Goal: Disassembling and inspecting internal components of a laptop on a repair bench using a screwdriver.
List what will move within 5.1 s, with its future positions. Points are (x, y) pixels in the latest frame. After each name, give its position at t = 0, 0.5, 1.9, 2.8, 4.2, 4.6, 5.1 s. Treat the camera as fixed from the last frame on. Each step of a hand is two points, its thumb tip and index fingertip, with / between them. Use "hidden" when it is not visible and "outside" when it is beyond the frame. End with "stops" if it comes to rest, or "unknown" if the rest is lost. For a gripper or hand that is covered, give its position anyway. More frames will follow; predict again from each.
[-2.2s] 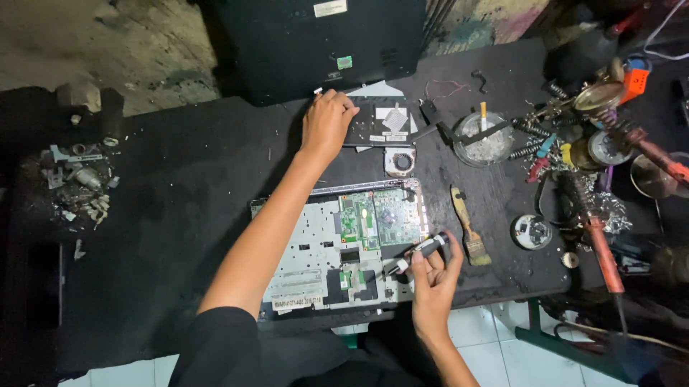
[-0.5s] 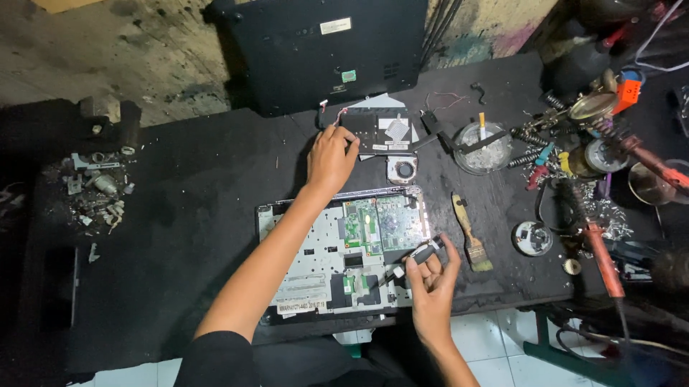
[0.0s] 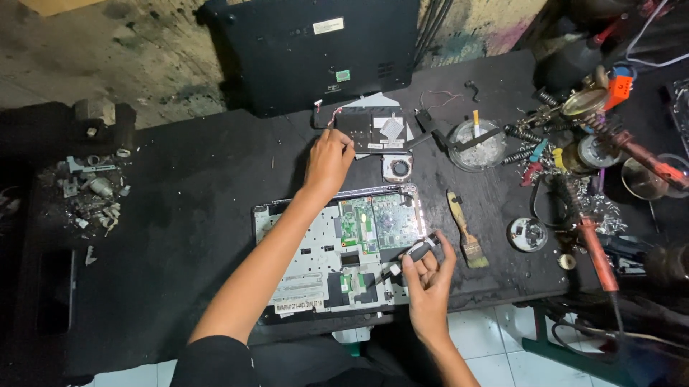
black and white screwdriver: (413, 255) (426, 258) (436, 351) (475, 257) (431, 180) stops
tiny screw: hidden hidden (378, 311) (423, 242) hidden hidden hidden
left hand: (350, 145)/(349, 148) (339, 223)/(337, 217) (373, 311)/(365, 300) (378, 286)/(372, 259) (413, 268)/(411, 232) stops
right hand: (409, 261)/(436, 232) (416, 266)/(462, 234) (420, 332)/(491, 367) (450, 242)/(517, 265) (415, 195)/(448, 170) (420, 195)/(447, 169) (428, 194)/(435, 162)

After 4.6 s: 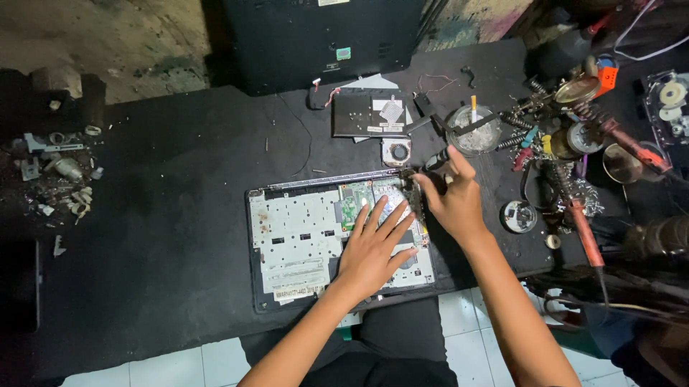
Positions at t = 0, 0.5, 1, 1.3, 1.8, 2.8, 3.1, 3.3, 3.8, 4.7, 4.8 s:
left hand: (417, 250)/(414, 216) (418, 250)/(414, 216) (417, 250)/(413, 217) (417, 251)/(413, 215) (417, 250)/(413, 217) (417, 252)/(413, 219) (397, 209)/(403, 200) (354, 135)/(352, 133) (353, 122)/(347, 121) (326, 187)/(329, 190) (325, 216)/(319, 216)
right hand: (421, 179)/(451, 152) (429, 178)/(439, 145) (419, 171)/(441, 138) (421, 175)/(442, 148) (419, 173)/(434, 142) (429, 179)/(443, 154) (428, 178)/(443, 150) (428, 177)/(440, 147) stops

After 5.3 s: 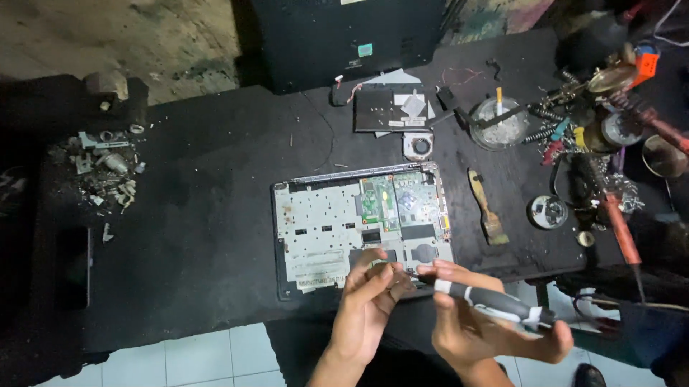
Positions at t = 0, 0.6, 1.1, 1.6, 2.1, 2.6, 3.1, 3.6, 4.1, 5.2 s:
black and white screwdriver: (487, 300) (453, 313) (438, 208) (386, 163) (379, 167) (370, 172) (375, 172) (374, 170) (378, 166) (368, 167)
left hand: (390, 272)/(384, 258) (389, 275)/(383, 262) (361, 228)/(366, 207) (383, 233)/(366, 199) stops
right hand: (449, 289)/(537, 322) (415, 295)/(425, 279) (412, 216)/(450, 210) (383, 177)/(399, 152) (377, 177)/(390, 152) (370, 180)/(374, 155) (373, 184)/(383, 157) (377, 181)/(382, 158) (367, 177)/(385, 143) (363, 181)/(367, 145)

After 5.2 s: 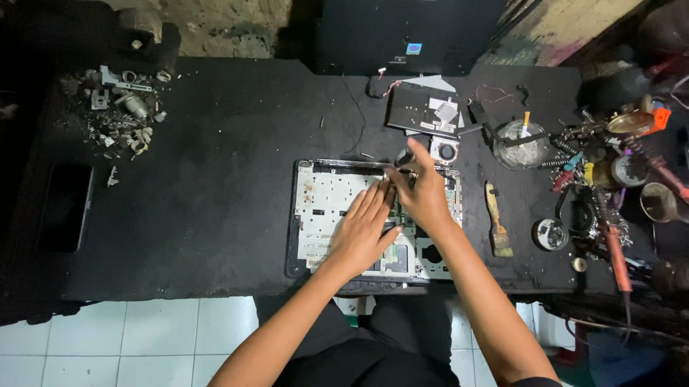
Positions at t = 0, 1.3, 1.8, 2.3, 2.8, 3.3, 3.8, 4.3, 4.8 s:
black and white screwdriver: (403, 160) (403, 165) (402, 161) (401, 160) (402, 164) (395, 166) (398, 167) (459, 232) (455, 244)
left hand: (404, 227)/(393, 193) (402, 228)/(393, 191) (404, 227)/(394, 192) (403, 227)/(393, 192) (404, 226)/(394, 191) (404, 228)/(395, 192) (406, 229)/(394, 193) (407, 227)/(399, 185) (404, 150)/(405, 145)
right hand: (392, 174)/(409, 138) (397, 176)/(413, 147) (397, 177)/(408, 144) (396, 177)/(408, 139) (402, 176)/(411, 146) (394, 181)/(397, 151) (395, 179)/(404, 154) (436, 240)/(491, 222) (433, 252)/(483, 236)

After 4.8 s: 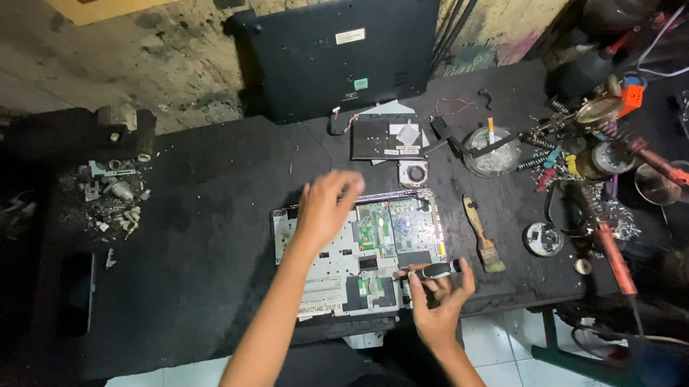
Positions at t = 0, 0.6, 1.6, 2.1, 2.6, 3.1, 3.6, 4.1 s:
black and white screwdriver: (433, 271) (430, 270) (457, 310) (435, 316) (435, 318) (433, 301) (386, 236) (380, 239)
tiny screw: hidden hidden (389, 288) (379, 299) (386, 294) (386, 288) hidden hidden
left hand: (360, 187)/(363, 181) (369, 138)/(365, 138) (370, 282)/(380, 274) (373, 297)/(386, 293) (380, 295)/(389, 291) (378, 290)/(388, 287) (349, 251)/(354, 228) (348, 249)/(354, 229)
right hand: (413, 282)/(457, 259) (413, 281)/(453, 254) (430, 301)/(511, 323) (412, 307)/(474, 328) (398, 303)/(463, 335) (411, 296)/(462, 308) (377, 248)/(401, 223) (374, 249)/(390, 228)

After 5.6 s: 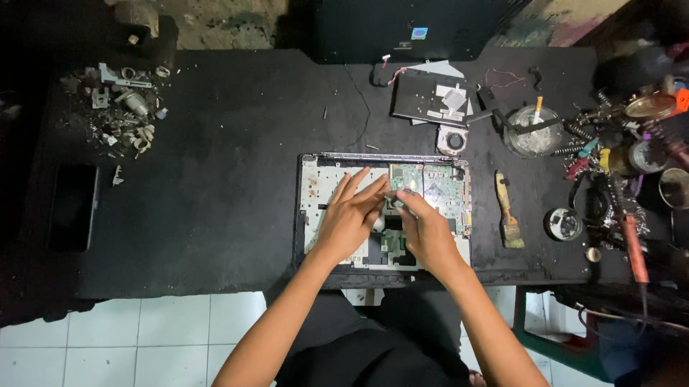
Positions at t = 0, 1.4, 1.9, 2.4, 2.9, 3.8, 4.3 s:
black and white screwdriver: (394, 200) (401, 201) (401, 196) (437, 198) (453, 207) (431, 211) (426, 213)
right hand: (401, 215)/(396, 195) (401, 213)/(405, 189) (394, 209)/(408, 181) (418, 205)/(455, 180) (438, 215)/(487, 191) (417, 223)/(452, 200) (429, 230)/(441, 207)

